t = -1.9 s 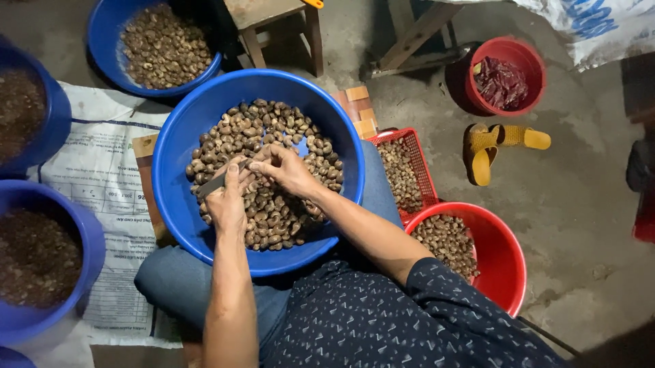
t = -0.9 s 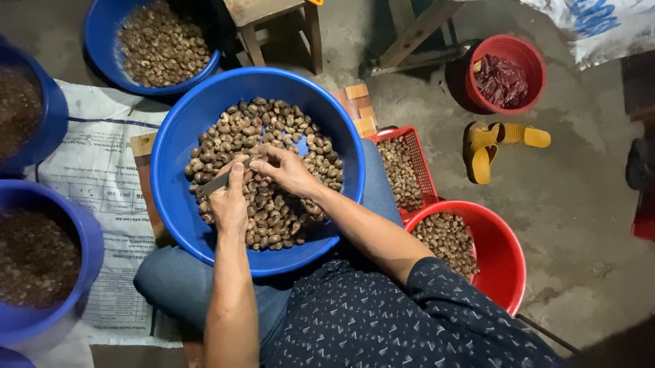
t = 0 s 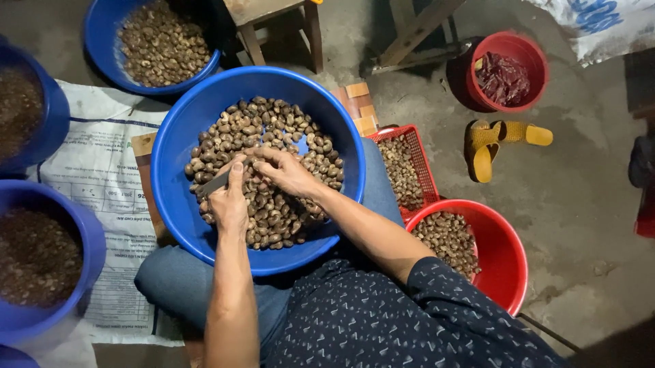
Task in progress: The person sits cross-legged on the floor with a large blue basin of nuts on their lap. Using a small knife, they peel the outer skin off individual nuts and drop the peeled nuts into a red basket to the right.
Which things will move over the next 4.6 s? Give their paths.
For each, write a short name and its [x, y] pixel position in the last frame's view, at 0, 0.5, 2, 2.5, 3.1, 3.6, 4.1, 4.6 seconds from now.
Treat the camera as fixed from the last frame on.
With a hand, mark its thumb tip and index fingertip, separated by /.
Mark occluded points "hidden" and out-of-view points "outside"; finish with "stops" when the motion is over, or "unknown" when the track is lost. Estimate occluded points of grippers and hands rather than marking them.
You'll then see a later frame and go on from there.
small flat grey knife: [216, 183] [217, 183] [216, 183] [214, 182] [213, 186] [217, 172] [220, 179] [231, 180]
left hand: [237, 165]/[241, 159] [237, 165]/[241, 158] [235, 166]/[241, 158] [233, 164]/[240, 158] [229, 170]/[231, 162] [234, 159]/[234, 152] [237, 163]/[243, 160] [249, 167]/[255, 163]
right hand: [258, 163]/[249, 152] [258, 164]/[248, 149] [259, 161]/[251, 150] [258, 159]/[250, 153] [429, 199]/[426, 203] [425, 174]/[428, 165] [289, 184]/[282, 175] [276, 165]/[278, 162]

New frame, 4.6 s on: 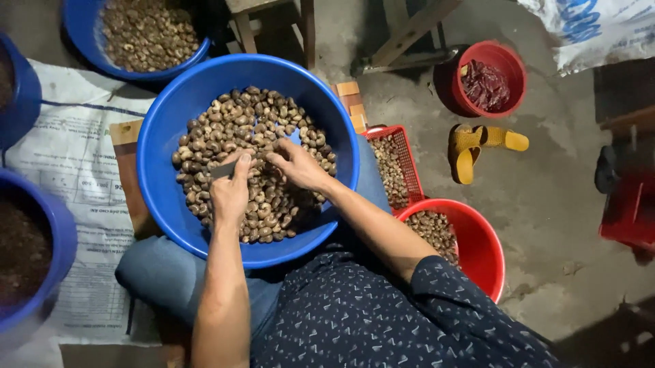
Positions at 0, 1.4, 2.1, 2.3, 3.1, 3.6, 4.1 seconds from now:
small flat grey knife: [225, 170] [219, 176] [216, 176] [213, 176] [216, 172] stops
right hand: [271, 157]/[272, 154] [263, 154]/[256, 146] [260, 165]/[255, 148] [260, 165]/[255, 149] [262, 166]/[259, 148] [259, 163]/[262, 148] [259, 161]/[261, 147]

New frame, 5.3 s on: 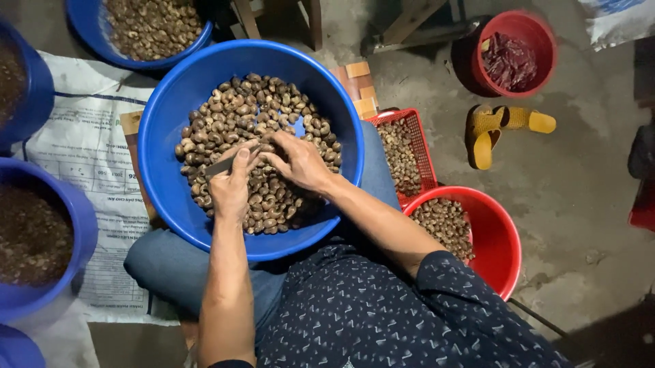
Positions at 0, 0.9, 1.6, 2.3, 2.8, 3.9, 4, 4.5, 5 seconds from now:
small flat grey knife: [222, 166] [213, 158] [146, 195] [184, 175] [218, 172] [213, 179] stops
left hand: [245, 150]/[252, 143] [230, 142]/[230, 137] [158, 174]/[163, 158] [201, 158]/[204, 147] [240, 158]/[246, 149] [235, 163]/[241, 154] stops
right hand: [267, 153]/[266, 137] [441, 191]/[450, 191] [232, 154]/[210, 137] [257, 163]/[257, 156] [260, 147]/[254, 145] [259, 158]/[255, 151] stops

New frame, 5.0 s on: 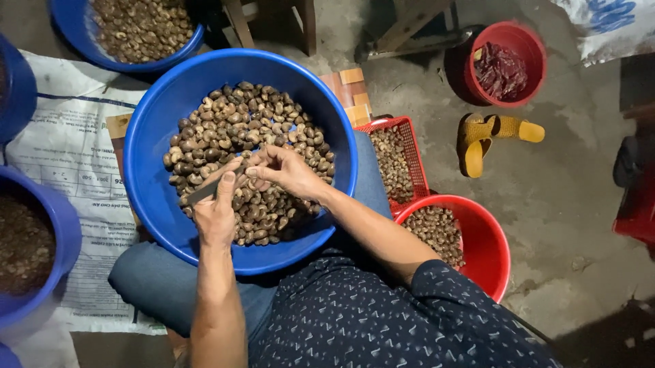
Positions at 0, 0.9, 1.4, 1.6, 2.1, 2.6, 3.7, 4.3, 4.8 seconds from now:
small flat grey knife: [206, 191] [196, 186] [188, 180] [176, 181] [158, 188] [176, 181] [187, 186] stops
small brown nut: [249, 164] [290, 147] hidden hidden hidden hidden hidden hidden hidden
left hand: [227, 175]/[233, 165] [212, 168]/[221, 159] [208, 161]/[215, 157] [189, 158]/[197, 153] [165, 169]/[177, 156] [188, 159]/[195, 151] [200, 167]/[209, 155] stops
right hand: [252, 171]/[252, 163] [294, 151]/[301, 138] [422, 200]/[428, 203] [436, 190]/[443, 191] [241, 155]/[222, 152] [244, 170]/[232, 165] [229, 159]/[223, 152] stops

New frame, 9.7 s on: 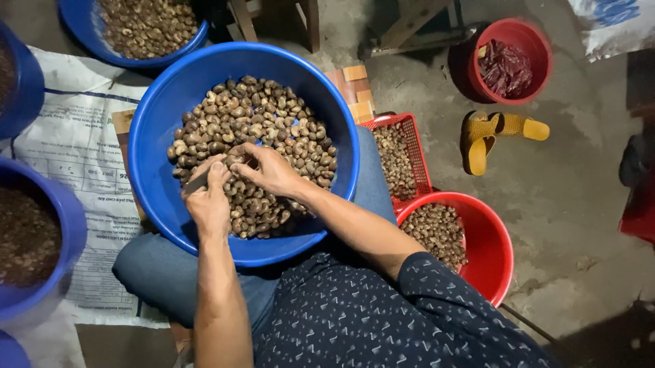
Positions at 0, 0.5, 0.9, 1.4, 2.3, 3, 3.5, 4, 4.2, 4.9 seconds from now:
small flat grey knife: [199, 182] [194, 181] [194, 176] [192, 170] [198, 171] [205, 180] [206, 182] stops
small brown nut: [230, 162] [250, 153] hidden hidden hidden hidden hidden hidden hidden hidden
left hand: [216, 164]/[220, 158] [207, 165]/[213, 157] [210, 159]/[218, 152] [210, 155]/[213, 147] [217, 156]/[221, 148] [224, 161]/[228, 152] [225, 162]/[229, 151] [220, 166]/[225, 155] stops
right hand: [237, 168]/[234, 154] [250, 156]/[250, 142] [412, 150]/[421, 146] [437, 205]/[448, 204] [273, 146]/[266, 142] [245, 152]/[240, 150] [245, 145]/[240, 147] [244, 158]/[242, 155] [243, 155]/[242, 152] [242, 157]/[238, 149]

